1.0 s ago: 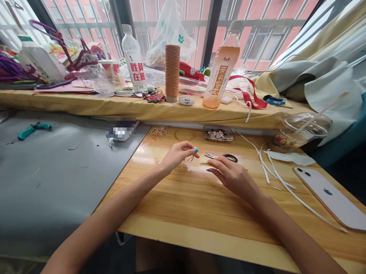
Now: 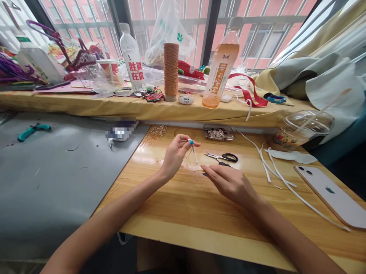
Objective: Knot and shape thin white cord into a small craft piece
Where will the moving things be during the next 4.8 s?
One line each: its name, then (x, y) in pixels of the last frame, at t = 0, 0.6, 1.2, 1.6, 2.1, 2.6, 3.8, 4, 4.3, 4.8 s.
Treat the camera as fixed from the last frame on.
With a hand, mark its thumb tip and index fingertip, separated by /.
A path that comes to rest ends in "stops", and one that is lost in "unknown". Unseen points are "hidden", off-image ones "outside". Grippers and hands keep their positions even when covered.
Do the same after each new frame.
short white cord craft piece: (194, 154) (195, 154) (197, 156) (193, 153) (198, 157) (194, 158) (215, 183) (214, 179) (200, 162) (190, 154)
yellow tweezers: (213, 173) (211, 168) (212, 172) (213, 171) (213, 173) (214, 170) (221, 188) (216, 187) (208, 177) (210, 171)
left hand: (193, 140)/(190, 141) (195, 143)/(193, 143) (195, 145)/(195, 144) (192, 142)/(191, 142) (197, 146)/(196, 146) (193, 145)/(191, 148) (216, 175)/(217, 178) (216, 173)/(215, 174) (203, 151)/(201, 154) (190, 141)/(189, 144)
right hand: (211, 175)/(200, 167) (205, 171)/(200, 161) (206, 172)/(198, 166) (207, 170)/(199, 167) (205, 173)/(198, 172) (211, 172)/(204, 170) (211, 191)/(220, 188) (210, 184)/(216, 188) (203, 172)/(206, 183) (207, 172)/(200, 162)

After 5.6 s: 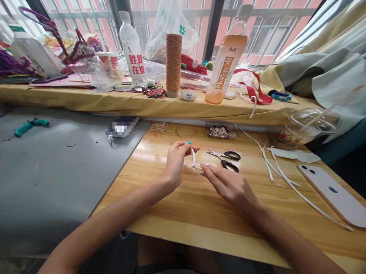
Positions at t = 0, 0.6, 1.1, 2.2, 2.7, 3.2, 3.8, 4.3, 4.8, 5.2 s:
short white cord craft piece: (193, 157) (196, 158) (205, 169) (213, 162) (210, 161) (202, 155) (196, 165) (199, 168) (198, 164) (198, 165)
yellow tweezers: (210, 172) (214, 174) (212, 181) (220, 174) (222, 172) (223, 167) (222, 171) (222, 176) (221, 171) (222, 171)
left hand: (189, 143)/(189, 145) (196, 142)/(195, 144) (212, 157)/(214, 161) (210, 169)/(217, 167) (210, 163)/(209, 165) (201, 145)/(201, 155) (202, 150)/(199, 157) (204, 153)/(201, 159) (201, 150)/(199, 157) (202, 151)/(199, 157)
right hand: (211, 176)/(201, 164) (210, 173)/(203, 173) (206, 174)/(214, 186) (214, 169)/(222, 179) (215, 165)/(214, 173) (216, 169)/(209, 164) (209, 175)/(205, 173) (209, 176)/(203, 176) (210, 170)/(204, 168) (212, 173)/(205, 168)

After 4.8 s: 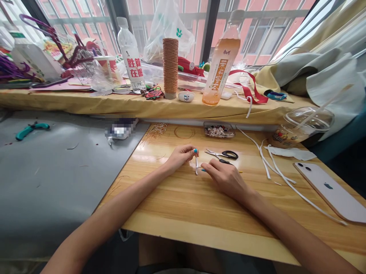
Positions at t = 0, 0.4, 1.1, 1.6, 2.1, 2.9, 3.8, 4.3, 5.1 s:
short white cord craft piece: (196, 164) (196, 164) (195, 166) (195, 165) (196, 165) (195, 164) (204, 147) (204, 149) (203, 144)
yellow tweezers: (218, 170) (220, 170) (214, 166) (215, 164) (217, 164) (220, 163) (214, 156) (208, 159) (233, 167)
left hand: (199, 149)/(197, 156) (199, 150)/(197, 157) (200, 151)/(197, 158) (199, 150)/(198, 156) (201, 152)/(199, 157) (200, 152)/(198, 157) (199, 147)/(202, 151) (199, 153)/(197, 156) (193, 145)/(193, 147)
right hand: (208, 169)/(203, 168) (209, 171)/(203, 167) (210, 169)/(203, 165) (209, 167)/(203, 162) (209, 166)/(204, 162) (209, 163)/(203, 161) (211, 157)/(202, 154) (206, 159)/(200, 160) (224, 145)/(209, 160)

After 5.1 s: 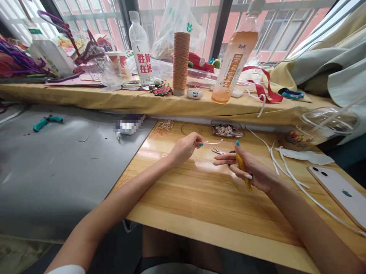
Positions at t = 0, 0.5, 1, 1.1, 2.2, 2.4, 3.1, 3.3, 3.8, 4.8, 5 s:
short white cord craft piece: (212, 142) (212, 157) (212, 151) (210, 149) (205, 146) (205, 146) (218, 151) (223, 151) (216, 151) (202, 155) (202, 155)
yellow tweezers: (242, 167) (234, 166) (230, 161) (227, 162) (236, 159) (236, 159) (225, 163) (230, 167) (223, 164) (226, 166) (228, 167)
left hand: (201, 143)/(201, 146) (206, 157)/(206, 156) (215, 153)/(216, 159) (213, 151)/(214, 156) (208, 153)/(209, 156) (208, 153)/(209, 156) (217, 158)/(216, 159) (219, 163)/(217, 159) (213, 157)/(209, 157) (206, 146)/(204, 148) (206, 146)/(203, 147)
right hand: (234, 144)/(217, 159) (217, 165)/(214, 167) (213, 160)/(214, 167) (212, 162)/(213, 169) (224, 159)/(217, 156) (224, 160)/(217, 156) (218, 162)/(225, 172) (220, 165)/(228, 172) (217, 161)/(217, 162) (217, 170)/(210, 168) (214, 170)/(209, 170)

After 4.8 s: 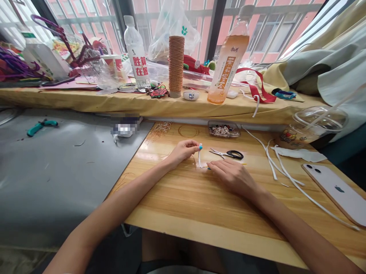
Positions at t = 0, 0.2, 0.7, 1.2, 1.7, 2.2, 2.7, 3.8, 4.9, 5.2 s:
short white cord craft piece: (200, 156) (199, 156) (198, 156) (197, 152) (195, 148) (196, 150) (197, 151) (200, 156) stops
yellow tweezers: (223, 166) (225, 167) (223, 168) (220, 163) (228, 161) (226, 160) (226, 161) (219, 167) (220, 163) (225, 161)
left hand: (203, 147)/(201, 148) (203, 147)/(200, 148) (203, 146)/(200, 147) (200, 143)/(197, 146) (195, 139)/(193, 141) (197, 141)/(195, 143) (198, 141)/(196, 143) (205, 149)/(202, 149) stops
right hand: (214, 170)/(208, 169) (211, 171)/(206, 171) (209, 170)/(205, 170) (205, 164)/(204, 161) (216, 159)/(210, 156) (217, 161)/(206, 156) (214, 163)/(205, 159) (211, 167)/(207, 171) (209, 167)/(208, 167) (211, 164)/(207, 163)

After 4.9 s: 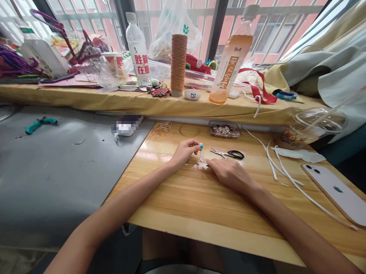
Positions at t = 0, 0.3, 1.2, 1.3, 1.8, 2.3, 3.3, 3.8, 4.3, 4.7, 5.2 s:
short white cord craft piece: (201, 154) (201, 154) (203, 155) (203, 155) (203, 156) (203, 156) (203, 156) (204, 157) (209, 157) (208, 160) (202, 159)
yellow tweezers: (222, 163) (227, 161) (227, 164) (227, 164) (223, 163) (223, 163) (228, 162) (223, 162) (225, 160) (225, 161) (248, 143)
right hand: (211, 167)/(209, 167) (213, 164)/(208, 163) (214, 164)/(209, 161) (214, 164)/(209, 161) (214, 163)/(210, 160) (217, 163)/(210, 160) (215, 161)/(211, 158) (216, 164)/(208, 162) (220, 160)/(213, 160) (217, 160)/(212, 160) (242, 145)/(236, 134)

